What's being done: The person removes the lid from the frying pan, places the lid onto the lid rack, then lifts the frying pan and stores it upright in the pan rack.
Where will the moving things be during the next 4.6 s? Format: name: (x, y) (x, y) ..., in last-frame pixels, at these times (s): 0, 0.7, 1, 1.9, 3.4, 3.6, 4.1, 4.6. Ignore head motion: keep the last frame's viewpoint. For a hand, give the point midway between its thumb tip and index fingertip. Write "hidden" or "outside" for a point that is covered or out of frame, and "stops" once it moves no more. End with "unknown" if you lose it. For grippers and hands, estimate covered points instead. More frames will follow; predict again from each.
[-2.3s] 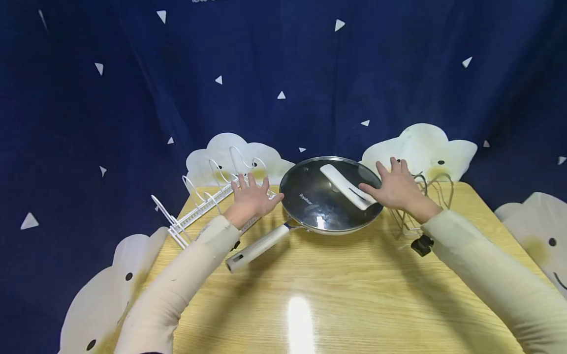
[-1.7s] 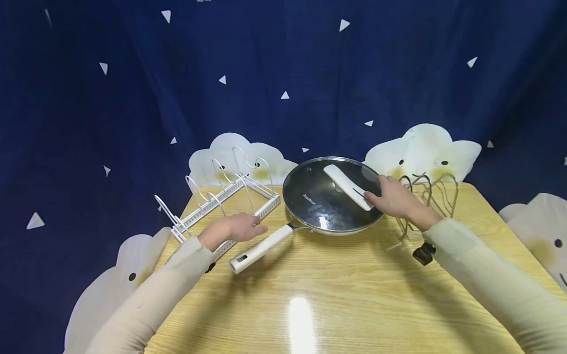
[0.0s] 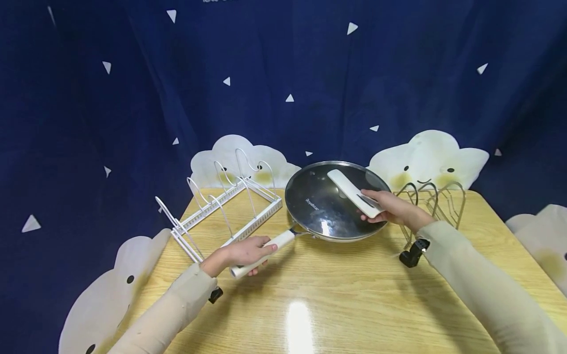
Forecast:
glass lid with white handle: (338, 199) (339, 199) (339, 199) (339, 200) (341, 194) (344, 191) (359, 185) (384, 182)
left hand: (278, 250) (278, 250) (278, 249) (277, 251) (277, 251) (277, 250) (277, 232) (289, 213)
right hand: (362, 197) (356, 202) (356, 203) (356, 203) (356, 201) (357, 202) (370, 201) (393, 205)

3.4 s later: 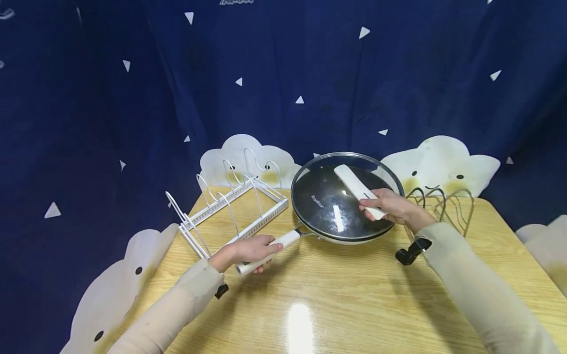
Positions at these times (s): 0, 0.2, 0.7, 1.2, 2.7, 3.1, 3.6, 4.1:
glass lid with white handle: (347, 196) (350, 193) (366, 187) (392, 185) (466, 179) (476, 176) (484, 173) (487, 171)
left hand: (282, 250) (283, 249) (283, 231) (296, 213) (393, 219) (409, 238) (414, 237) (421, 239)
right hand: (362, 203) (364, 204) (377, 204) (399, 209) (465, 205) (475, 200) (487, 200) (485, 198)

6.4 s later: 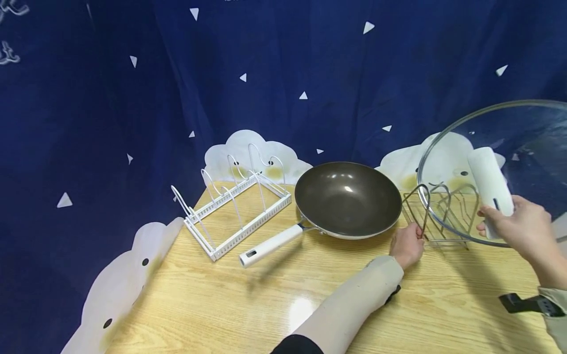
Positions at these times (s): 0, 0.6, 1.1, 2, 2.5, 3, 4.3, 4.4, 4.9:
glass lid with white handle: (503, 174) (496, 179) (491, 182) (487, 182) (483, 181) stops
right hand: (492, 205) (482, 208) (473, 204) (466, 208) (461, 208) (458, 210) stops

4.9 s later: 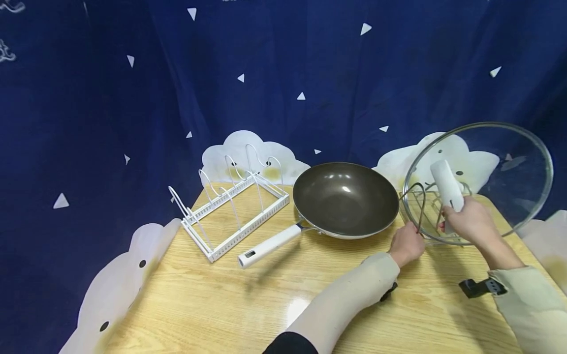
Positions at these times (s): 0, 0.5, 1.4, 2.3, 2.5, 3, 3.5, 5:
left hand: (420, 236) (429, 235) (378, 213) (303, 225) (294, 226) (279, 237) (274, 251) (280, 256)
right hand: (452, 207) (458, 195) (422, 191) (373, 215) (362, 221) (339, 233) (319, 240) (299, 231)

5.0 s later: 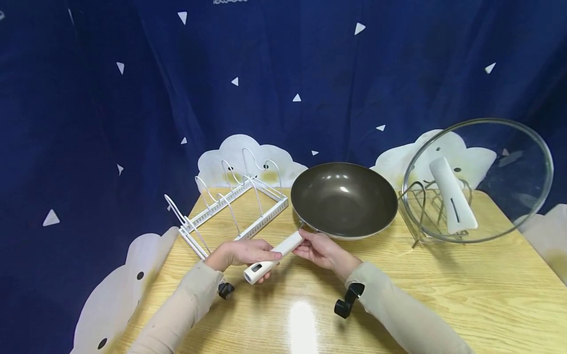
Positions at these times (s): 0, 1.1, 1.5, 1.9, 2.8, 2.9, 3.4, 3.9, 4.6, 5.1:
left hand: (281, 261) (304, 275) (314, 278) (322, 281) (342, 286) (344, 285) (355, 285) (362, 285) (368, 285) (369, 283)
right hand: (299, 234) (310, 239) (314, 242) (318, 242) (325, 247) (326, 247) (332, 245) stops

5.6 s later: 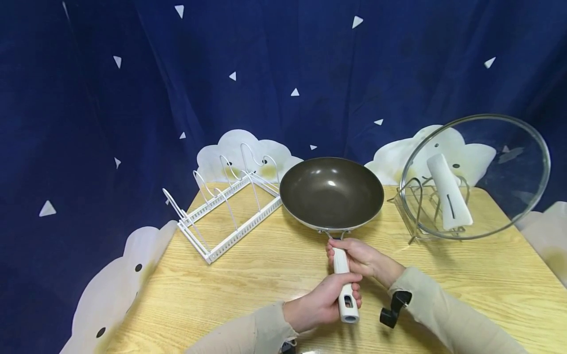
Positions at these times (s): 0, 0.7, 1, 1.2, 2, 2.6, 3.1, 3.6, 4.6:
dark frying pan with white handle: (331, 195) (333, 195) (332, 194) (333, 195) (341, 176) (342, 153) (340, 134) (327, 130) (310, 126)
left hand: (362, 279) (364, 283) (363, 285) (363, 286) (367, 289) (369, 280) (368, 269) (368, 268) (364, 263)
right hand: (332, 243) (329, 245) (330, 248) (330, 249) (335, 243) (335, 232) (335, 220) (332, 218) (322, 217)

